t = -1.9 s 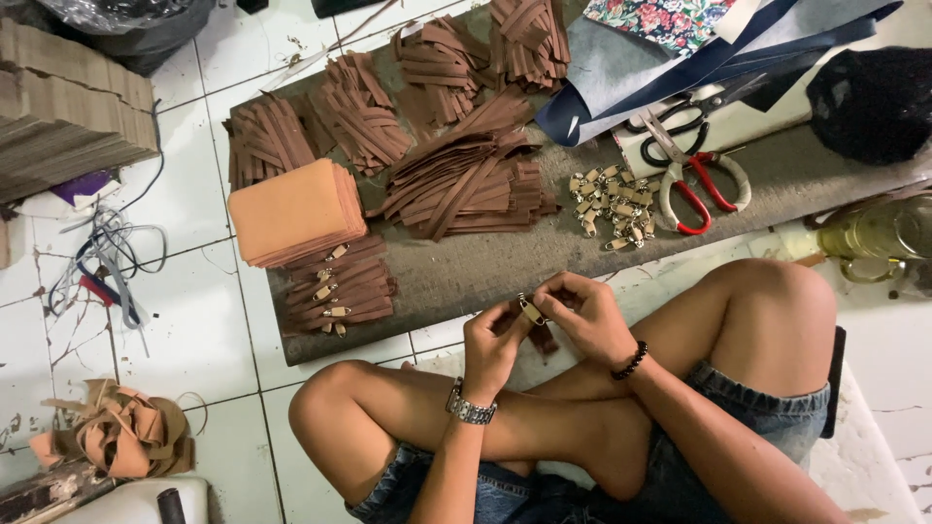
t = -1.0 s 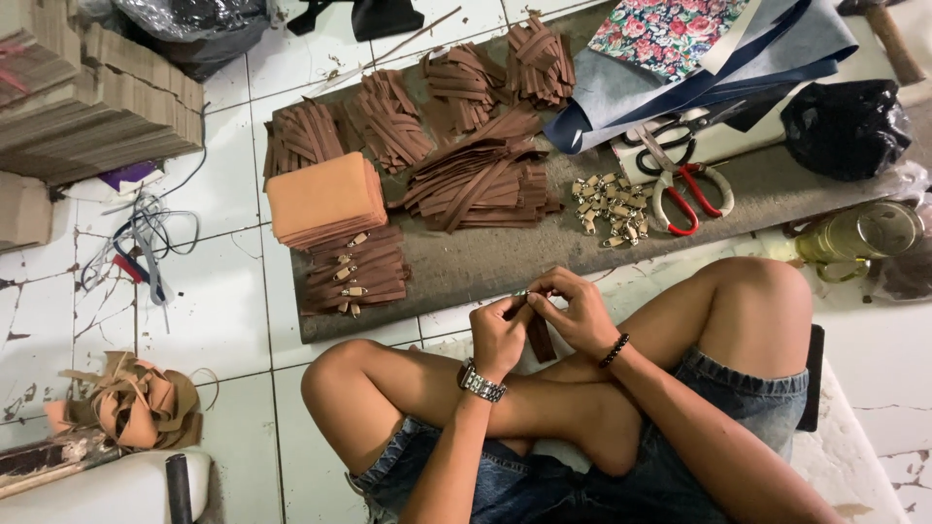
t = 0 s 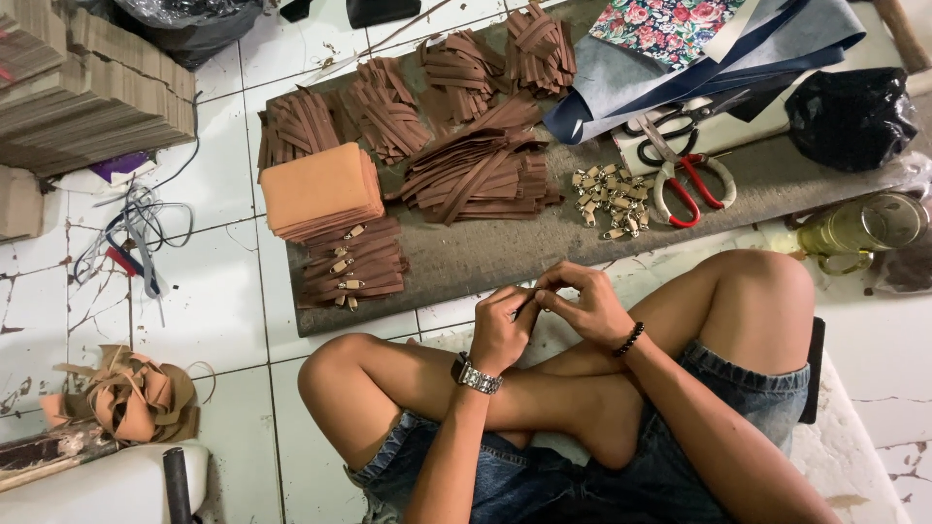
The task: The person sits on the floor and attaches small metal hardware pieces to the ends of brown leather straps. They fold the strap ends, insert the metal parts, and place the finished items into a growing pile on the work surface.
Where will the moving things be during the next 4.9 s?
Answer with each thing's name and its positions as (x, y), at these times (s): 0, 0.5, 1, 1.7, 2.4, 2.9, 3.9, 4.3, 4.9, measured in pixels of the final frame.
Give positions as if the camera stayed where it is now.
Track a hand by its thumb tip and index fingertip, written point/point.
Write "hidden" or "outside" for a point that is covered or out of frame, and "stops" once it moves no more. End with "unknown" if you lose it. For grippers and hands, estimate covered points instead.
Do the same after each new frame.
gold metal zipper slider: hidden hidden hidden hidden hidden (604, 200) (562, 259) (559, 260) (549, 258)
left hand: (537, 297)/(543, 303) (539, 302)/(543, 306) (538, 308)/(542, 308) (537, 304)/(541, 303) (518, 288)/(511, 308) (514, 284)/(512, 300) (506, 289)/(506, 293) (504, 289)/(507, 288) (510, 284)/(511, 282)
right hand: (536, 291)/(538, 291) (539, 296)/(538, 295) (539, 302)/(540, 300) (543, 276)/(541, 273) (581, 224)/(593, 210) (604, 206)/(599, 198) (563, 262)/(560, 252) (564, 260)/(560, 256) (553, 258)/(552, 251)

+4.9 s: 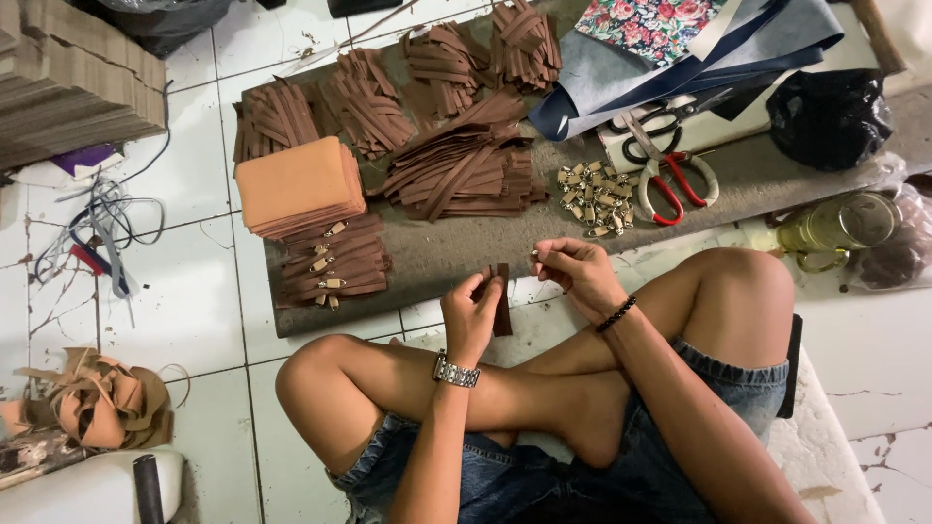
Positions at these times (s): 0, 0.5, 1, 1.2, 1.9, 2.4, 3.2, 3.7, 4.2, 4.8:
gold metal zipper slider: (536, 256) (516, 271) (514, 275) (514, 276) (515, 280) (513, 274) (514, 275) hidden hidden (520, 270)
left hand: (497, 283)/(498, 280) (511, 284)/(507, 298) (509, 285)/(505, 303) (508, 285)/(504, 306) (515, 291)/(507, 308) (509, 288)/(504, 304) (502, 280)/(506, 282) (508, 285)/(507, 290) (511, 289)/(510, 292) (519, 279)/(519, 282)
right hand: (540, 256)/(539, 249) (521, 271)/(522, 266) (519, 275)/(518, 269) (518, 276)/(517, 270) (520, 279)/(518, 274) (518, 279)/(517, 268) (523, 272)/(517, 266) (522, 274)/(517, 272) (524, 275)/(519, 274) (523, 272)/(521, 261)

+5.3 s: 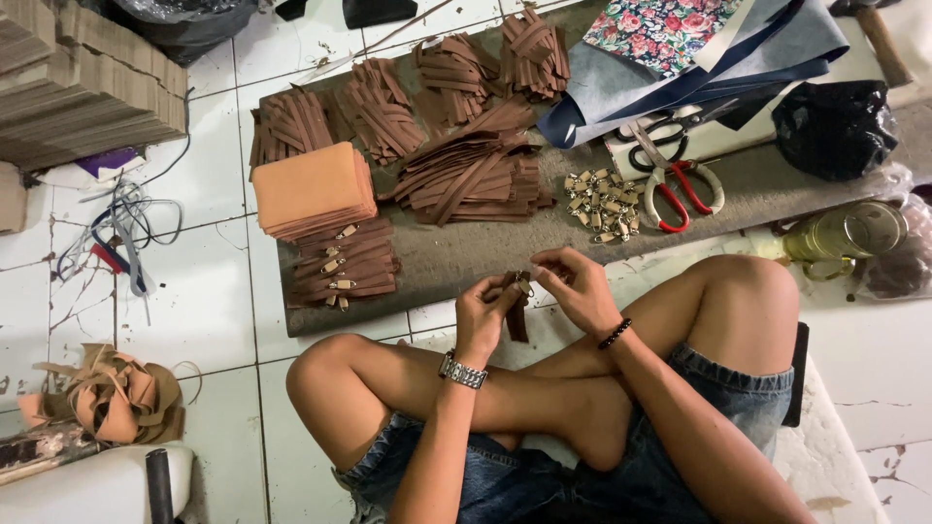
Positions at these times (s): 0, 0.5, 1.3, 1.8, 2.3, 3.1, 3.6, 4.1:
left hand: (520, 285)/(516, 276) (529, 290)/(526, 292) (517, 293)/(523, 294) (522, 294)/(524, 291) (526, 301)/(529, 298) (521, 289)/(522, 287) stops
right hand: (536, 271)/(533, 259) (527, 283)/(528, 282) (527, 284)/(526, 280) (527, 284)/(526, 277) (528, 294)/(531, 290) (519, 284)/(518, 277) stops

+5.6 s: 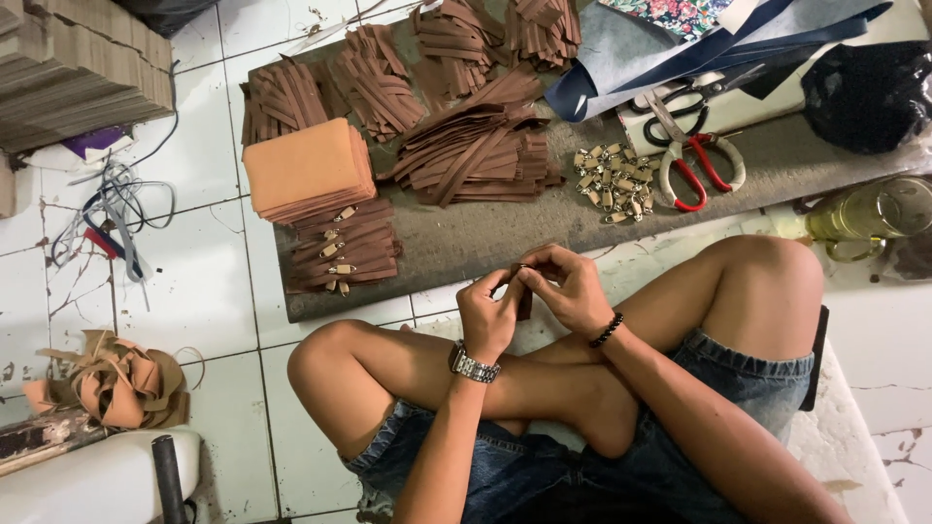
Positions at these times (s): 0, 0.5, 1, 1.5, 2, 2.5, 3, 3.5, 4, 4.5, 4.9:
brown zipper strip: (524, 297) (526, 297) (524, 294) (523, 293) (523, 305) (532, 308) (533, 318) (528, 314) (509, 272) (520, 266) (518, 273)
gold metal zipper slider: hidden hidden hidden hidden hidden hidden (515, 285) (510, 277) (506, 269) (502, 261) hidden
left hand: (521, 274)/(525, 276) (523, 276)/(528, 276) (525, 279)/(531, 278) (521, 281)/(527, 282) (522, 277)/(526, 270) (507, 267)/(513, 271) (515, 271)/(511, 287) (504, 265)/(507, 278) (476, 259)/(479, 259) (479, 258)/(483, 239) (492, 260)/(496, 251)
right hand: (521, 271)/(523, 265) (525, 269)/(528, 265) (527, 259)/(526, 259) (526, 269)/(526, 269) (528, 279)/(529, 280) (512, 290)/(515, 298) (505, 275)/(514, 298) (501, 288)/(507, 305) (543, 272)/(526, 257) (539, 277)/(529, 246) (518, 280)/(519, 250)

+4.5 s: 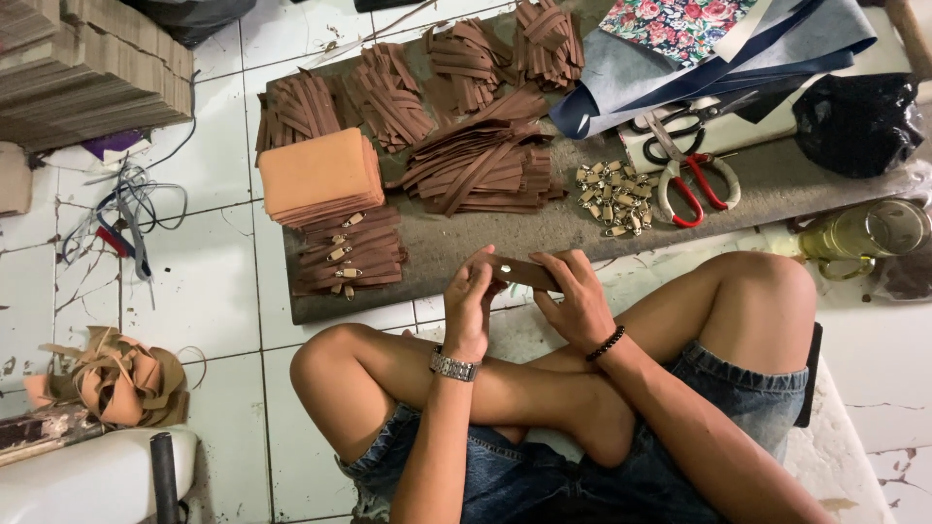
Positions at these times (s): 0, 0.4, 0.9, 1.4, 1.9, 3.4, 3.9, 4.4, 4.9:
brown zipper strip: (523, 274) (521, 280) (520, 306) (515, 289) (514, 300) hidden hidden hidden hidden
left hand: (484, 264)/(488, 247) (496, 266)/(500, 258) (501, 275)/(509, 277) (501, 272)/(508, 271) (501, 273)/(506, 289) (527, 293)/(527, 293) (525, 278)/(532, 272) (514, 275)/(521, 271) (486, 190)/(470, 172)
right hand: (541, 285)/(532, 254) (521, 286)/(523, 258) (510, 294)/(516, 296) (508, 287)/(508, 300) (513, 292)/(512, 304) (417, 226)/(420, 213) (583, 423)/(529, 413) (908, 333)/(824, 346) (596, 248)/(586, 257)

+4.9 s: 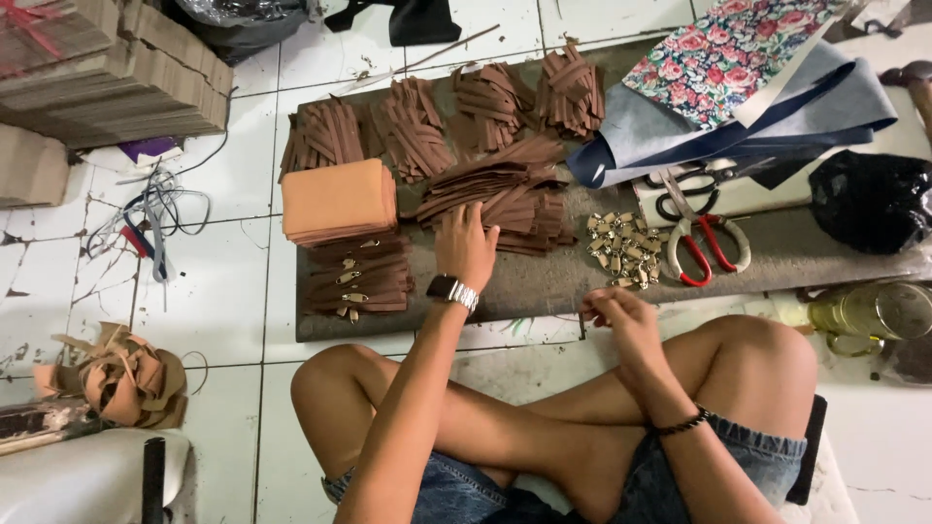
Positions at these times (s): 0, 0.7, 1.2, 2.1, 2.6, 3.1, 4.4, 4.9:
brown zipper strip: hidden (498, 226) (545, 319) (527, 347) (542, 351) (542, 356) (537, 346) (535, 346)
left hand: (494, 227)/(481, 209) (489, 256)/(482, 245) (534, 322)/(525, 306) (518, 309)/(512, 309) (536, 323)/(537, 320) (533, 327)/(536, 330) (540, 324)/(541, 328) (537, 329)/(532, 328)
right hand: (596, 298)/(586, 304) (554, 317)/(547, 318) (542, 324)/(536, 326) (519, 356)/(524, 354) (549, 318)/(548, 313) (545, 325)/(544, 318) (544, 317)/(546, 315) (638, 289)/(639, 277)

